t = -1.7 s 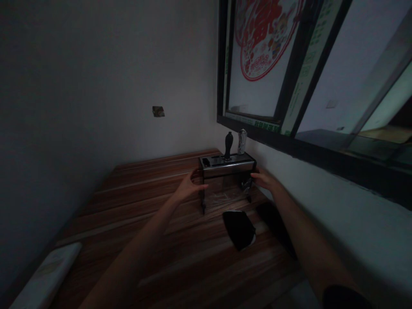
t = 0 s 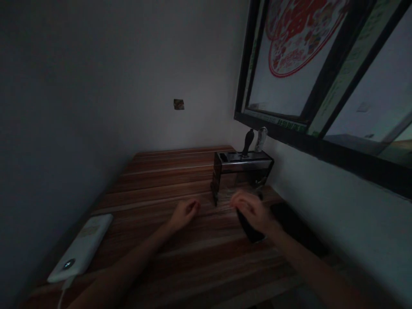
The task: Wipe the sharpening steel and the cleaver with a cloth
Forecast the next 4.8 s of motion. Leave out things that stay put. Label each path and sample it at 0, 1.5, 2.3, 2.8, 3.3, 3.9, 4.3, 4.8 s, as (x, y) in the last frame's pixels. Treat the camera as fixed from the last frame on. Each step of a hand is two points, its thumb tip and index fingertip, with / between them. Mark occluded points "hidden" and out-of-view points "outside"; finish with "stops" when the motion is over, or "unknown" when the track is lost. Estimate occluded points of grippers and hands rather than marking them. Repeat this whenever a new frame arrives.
left hand: (197, 205)/(199, 209) (203, 229)/(201, 231) stops
right hand: (239, 204)/(237, 212) (175, 273)/(187, 265) (175, 270)/(187, 263) stops

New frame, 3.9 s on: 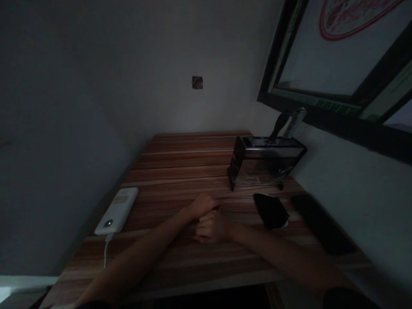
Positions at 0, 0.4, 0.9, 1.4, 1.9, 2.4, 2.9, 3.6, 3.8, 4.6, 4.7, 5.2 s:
black and steel knife rack with utensils: (266, 162) (266, 162) (266, 162) (266, 162) (266, 162) (266, 162) (266, 162) (265, 162) (266, 161) (263, 158) (258, 157) (211, 157)
left hand: (218, 209)/(217, 211) (218, 209)/(217, 210) (219, 209)/(217, 210) (219, 209)/(217, 210) (218, 208)/(217, 210) (219, 199)/(219, 200) (227, 172)/(224, 164) (245, 169)/(236, 149) (245, 169)/(236, 149) (239, 164)/(230, 145) (232, 162)/(224, 143) (183, 160)/(181, 141)
right hand: (194, 240)/(204, 235) (194, 240)/(204, 236) (194, 240)/(204, 236) (194, 239)/(204, 235) (194, 240)/(203, 236) (203, 253)/(211, 247) (307, 168)/(314, 161) (289, 165)/(285, 156) (290, 165)/(285, 157) (287, 161)/(283, 150) (282, 159)/(279, 148) (236, 161)/(232, 144)

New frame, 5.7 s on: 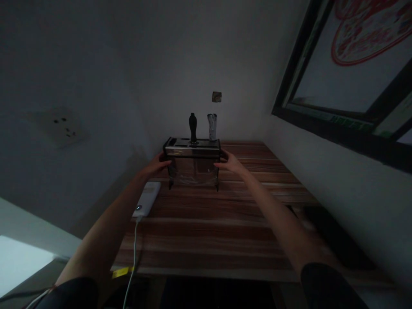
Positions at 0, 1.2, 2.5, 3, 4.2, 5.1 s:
black cloth: (291, 211) (291, 211) (283, 217) (281, 222) (193, 202) (189, 199)
right hand: (214, 166)/(214, 150) (208, 167)/(208, 151) (283, 211)/(281, 206) (277, 211)/(278, 207) (206, 207)/(207, 205) (201, 198)/(197, 198)

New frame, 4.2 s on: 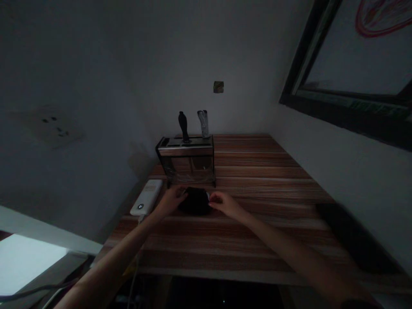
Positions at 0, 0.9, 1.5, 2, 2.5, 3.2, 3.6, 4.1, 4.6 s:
black cloth: (194, 201) (191, 197) stops
left hand: (188, 194)/(189, 189) (181, 187)/(182, 188) unknown
right hand: (209, 205)/(210, 202) (204, 195)/(199, 195) (211, 159)/(217, 147) (207, 158)/(210, 136) (207, 158)/(210, 136) (207, 157)/(210, 136) (208, 157)/(210, 136) (230, 183)/(229, 190) (230, 211)/(237, 221)

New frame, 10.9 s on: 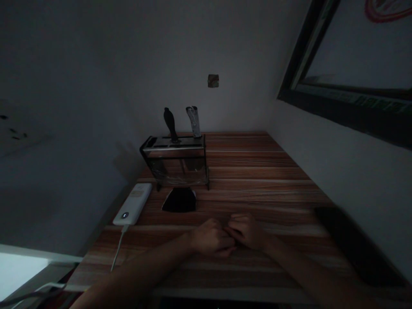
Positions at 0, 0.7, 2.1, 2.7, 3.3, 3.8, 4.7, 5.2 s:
black and steel knife rack with utensils: (177, 160) (177, 160) (177, 160) (177, 160) (178, 162) (178, 162) (217, 158) (231, 162)
left hand: (234, 248)/(223, 248) (234, 248)/(224, 248) (175, 194)/(178, 198) (144, 157)/(147, 149) (152, 157)/(155, 150) (154, 157)/(155, 150) (191, 153)/(190, 136) (206, 158)/(204, 140)
right hand: (226, 228)/(233, 237) (225, 228)/(233, 236) (222, 228)/(228, 234) (203, 163)/(208, 146) (200, 158)/(202, 142) (200, 157)/(202, 142) (242, 148)/(242, 135) (256, 153)/(254, 140)

